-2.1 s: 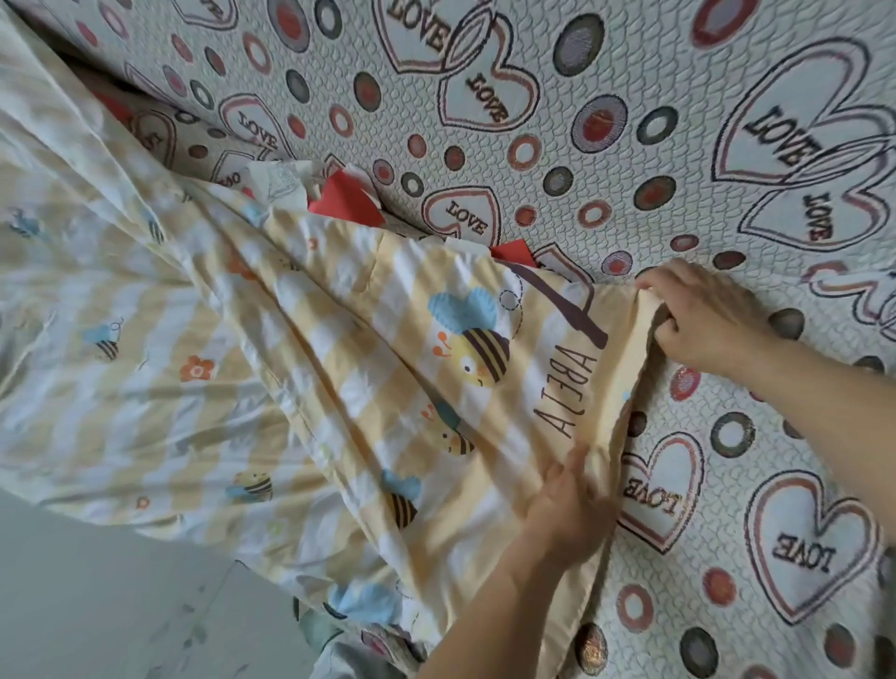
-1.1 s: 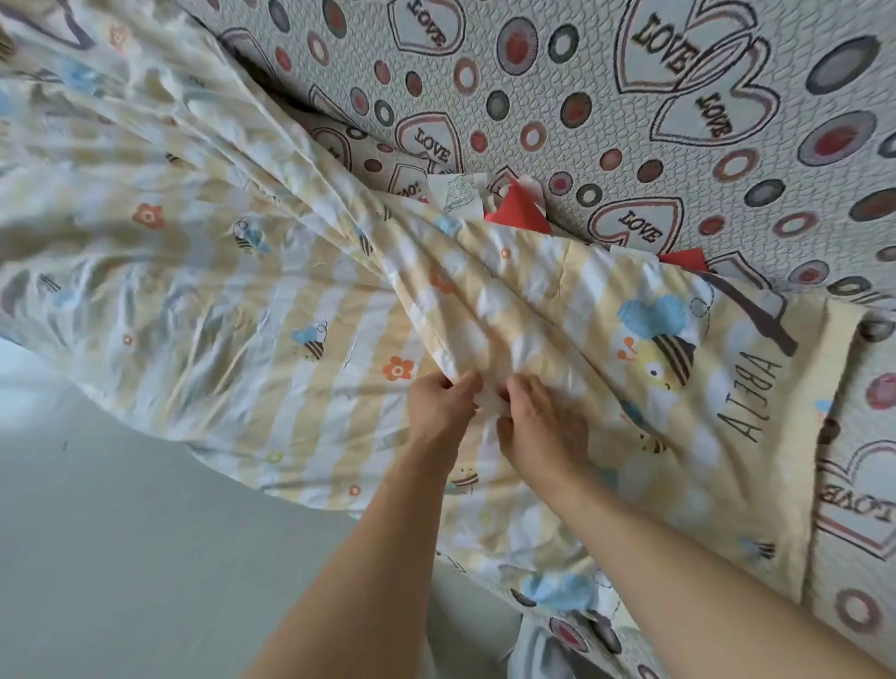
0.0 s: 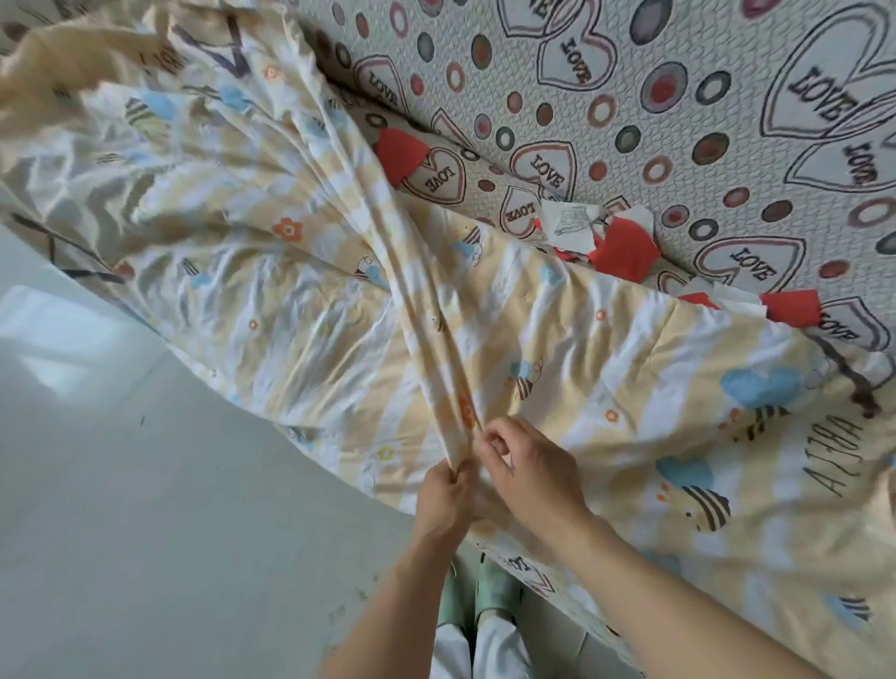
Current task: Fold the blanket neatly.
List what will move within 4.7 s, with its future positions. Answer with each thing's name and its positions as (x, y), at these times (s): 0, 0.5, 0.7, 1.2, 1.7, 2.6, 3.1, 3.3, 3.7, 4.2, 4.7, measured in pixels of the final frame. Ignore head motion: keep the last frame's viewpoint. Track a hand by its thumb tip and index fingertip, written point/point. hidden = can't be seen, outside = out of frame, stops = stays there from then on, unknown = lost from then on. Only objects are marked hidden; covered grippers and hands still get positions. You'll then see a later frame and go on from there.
yellow striped bee-print blanket: (413, 343) (405, 330) (394, 308) (361, 309) (312, 304) (218, 263) (165, 233) (131, 205) (111, 192) (63, 197) (41, 199)
left hand: (472, 463)/(486, 477) (414, 392)/(412, 375) (416, 339)/(399, 336) (286, 371)/(309, 380) (294, 373)/(315, 347) (171, 257)/(171, 255) (115, 145)/(127, 145) (102, 160)/(107, 155) (37, 82)/(82, 108) outside outside
right hand: (476, 442)/(484, 444) (436, 391)/(432, 378) (408, 412)/(388, 396) (363, 429)/(349, 429) (261, 248)/(297, 248) (172, 183)/(206, 179) (76, 191)/(116, 204) (73, 75)/(140, 105) (81, 113)/(81, 132) (9, 121)/(2, 114) outside

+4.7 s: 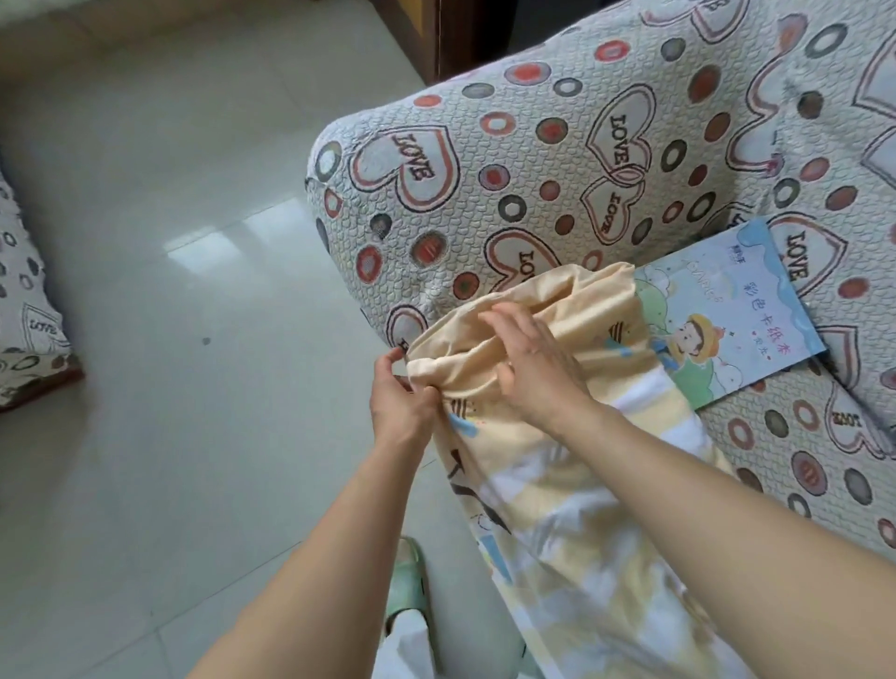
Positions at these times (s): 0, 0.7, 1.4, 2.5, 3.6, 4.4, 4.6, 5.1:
yellow striped bee-print blanket: (595, 546) (589, 491) (690, 450) (649, 466) (683, 508) (620, 488) (601, 491) (632, 484)
left hand: (425, 391)/(404, 351) (469, 349)/(457, 348) (588, 263)/(567, 267) (480, 357)/(478, 348) (495, 374)/(470, 381) (419, 373)/(440, 364) (424, 368)/(441, 363) (427, 368)/(441, 364)
right hand: (505, 362)/(482, 310) (526, 328)/(514, 318) (680, 233)/(676, 228) (581, 322)/(575, 322) (447, 440)/(436, 440) (545, 325)/(556, 322) (535, 330)/(558, 313) (545, 331)/(522, 319)

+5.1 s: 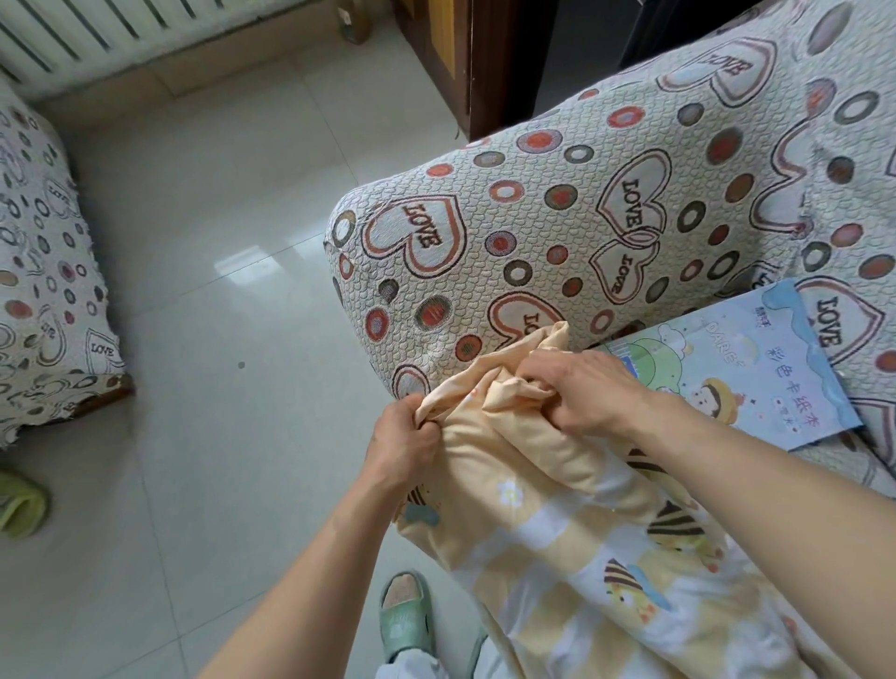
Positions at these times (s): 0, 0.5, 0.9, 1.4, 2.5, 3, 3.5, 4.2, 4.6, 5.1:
yellow striped bee-print blanket: (623, 574) (636, 551) (658, 511) (645, 471) (650, 330) (625, 311) (594, 327) (588, 325) (566, 313) (590, 322)
left hand: (426, 432)/(442, 427) (468, 399)/(448, 411) (515, 390)/(500, 356) (523, 395)/(504, 359) (510, 205)/(499, 179) (438, 223)/(450, 212) (405, 224)/(412, 185) (432, 210)/(399, 231) (394, 181)/(358, 197) (527, 191)/(513, 161)
right hand: (545, 401)/(523, 387) (665, 334)/(682, 322) (715, 304)/(707, 291) (679, 323)/(699, 326) (729, 138)/(741, 101) (538, 182)/(539, 177) (518, 210)/(508, 184) (506, 217)/(504, 208) (493, 193)/(482, 184) (555, 140)/(568, 166)

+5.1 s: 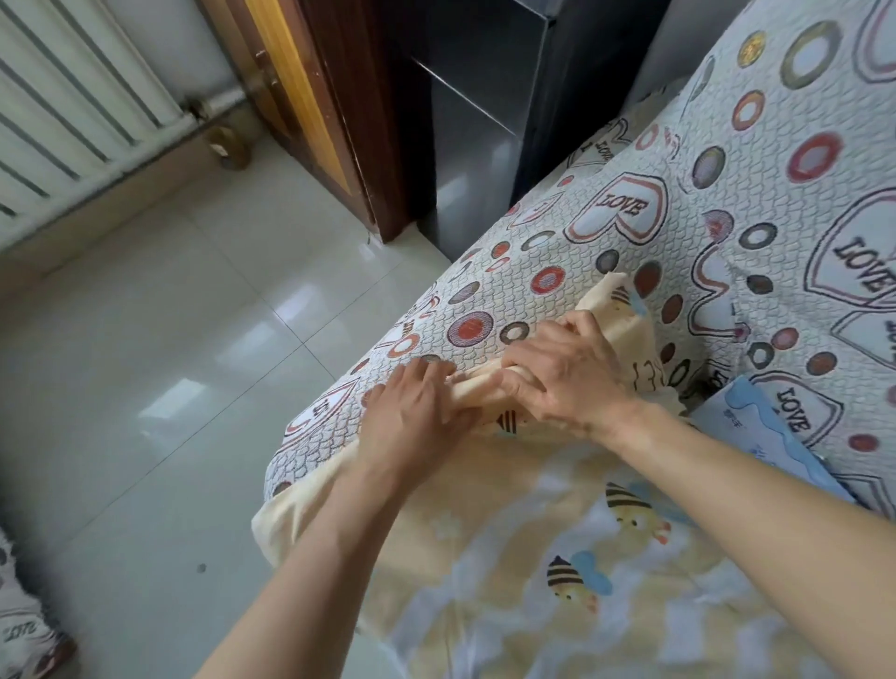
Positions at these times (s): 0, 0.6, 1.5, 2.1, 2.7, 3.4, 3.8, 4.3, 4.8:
yellow striped bee-print blanket: (602, 581) (644, 577) (645, 542) (652, 535) (710, 606) outside outside outside outside
left hand: (480, 410)/(453, 368) (607, 332)/(584, 326) (539, 298)/(532, 302) (536, 264)/(508, 277) (423, 420)/(379, 440) (424, 483)/(447, 462) (502, 659)/(526, 621) (531, 585)/(512, 586) (496, 652)/(524, 634)
right hand: (497, 366)/(515, 371) (644, 336)/(683, 315) (645, 293)/(660, 297) (622, 298)/(663, 250) (462, 505)/(465, 471) (494, 646)/(487, 596) outside outside/(711, 668) outside

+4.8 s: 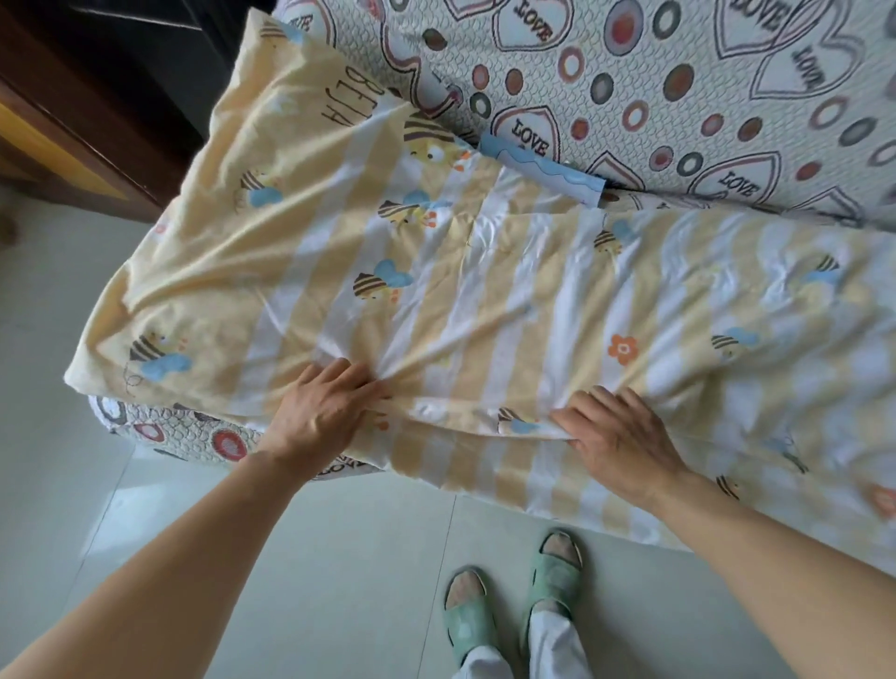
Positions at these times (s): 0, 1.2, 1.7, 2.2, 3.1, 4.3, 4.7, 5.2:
yellow striped bee-print blanket: (574, 343) (698, 380) (720, 400) (784, 411) (853, 442) outside outside outside
left hand: (374, 419)/(384, 390) (574, 441)/(583, 427) (527, 513)/(562, 490) (803, 533)/(813, 510) outside/(891, 566) outside outside outside
right hand: (575, 433)/(563, 426) (756, 452)/(744, 440) (796, 579)/(785, 552) (845, 547)/(836, 525) outside outside outside outside

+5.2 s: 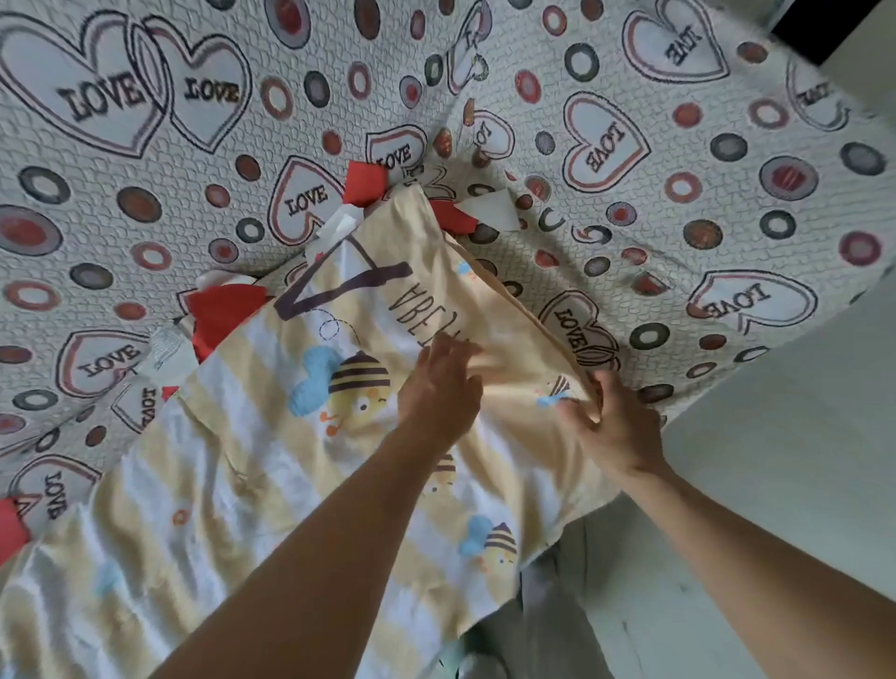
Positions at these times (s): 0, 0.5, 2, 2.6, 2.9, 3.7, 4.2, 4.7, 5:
yellow striped bee-print blanket: (259, 518) (323, 450) (314, 440) (290, 452) (298, 469) (321, 465) (298, 500) (209, 590) (155, 657)
left hand: (472, 374)/(477, 347) (510, 303)/(478, 324) (353, 249)/(326, 237) (408, 251)/(362, 195) (498, 296)/(456, 254) (603, 279)/(559, 274) (525, 275)/(521, 305) (461, 363)/(448, 348) (412, 420)/(410, 406)
right hand: (563, 399)/(585, 389) (556, 369)/(557, 355) (446, 174)/(479, 168) (463, 159)/(486, 149) (516, 239)/(537, 234) (550, 257)/(559, 273) (461, 193)/(464, 188) (377, 243)/(371, 236) (324, 305)/(303, 289)

